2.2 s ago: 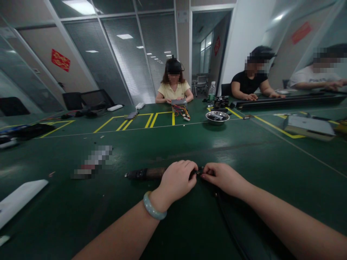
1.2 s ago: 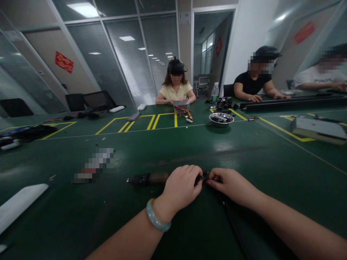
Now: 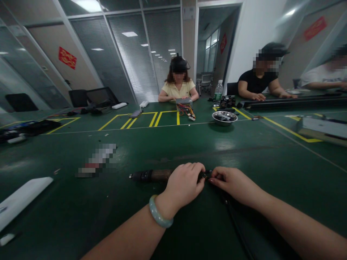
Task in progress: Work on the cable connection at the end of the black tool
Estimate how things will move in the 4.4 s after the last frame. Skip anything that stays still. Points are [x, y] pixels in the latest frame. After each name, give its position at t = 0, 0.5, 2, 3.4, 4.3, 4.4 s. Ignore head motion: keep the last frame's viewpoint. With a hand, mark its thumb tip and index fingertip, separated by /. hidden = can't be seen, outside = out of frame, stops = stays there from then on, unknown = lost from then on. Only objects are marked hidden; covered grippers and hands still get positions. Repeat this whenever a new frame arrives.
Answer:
left hand: [191, 180]/[191, 175] [190, 181]/[191, 175] [190, 180]/[191, 171] [191, 179]/[193, 177] [192, 180]/[196, 180] [192, 180]/[196, 180]

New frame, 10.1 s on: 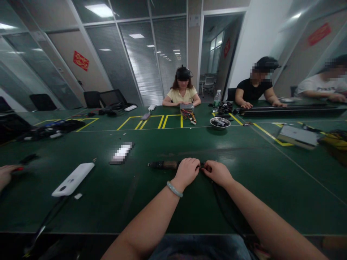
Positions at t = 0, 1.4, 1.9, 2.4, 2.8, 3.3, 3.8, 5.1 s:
black corded electric screwdriver: [175, 165] [176, 167] [228, 158] [314, 164] [314, 165] hidden hidden [180, 163]
right hand: [192, 171]/[194, 171] [191, 169]/[192, 169] [243, 164]/[246, 169] [310, 188]/[315, 194] [308, 188]/[313, 193] unknown

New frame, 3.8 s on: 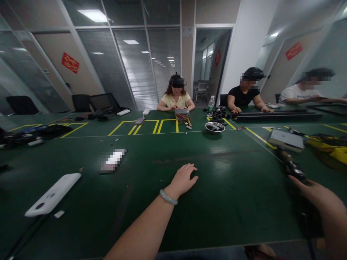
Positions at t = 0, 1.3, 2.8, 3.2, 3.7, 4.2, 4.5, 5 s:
black corded electric screwdriver: hidden [178, 169] [172, 169] [170, 168] stops
left hand: [185, 179]/[186, 171] [187, 174]/[186, 170] [181, 174]/[184, 170] stops

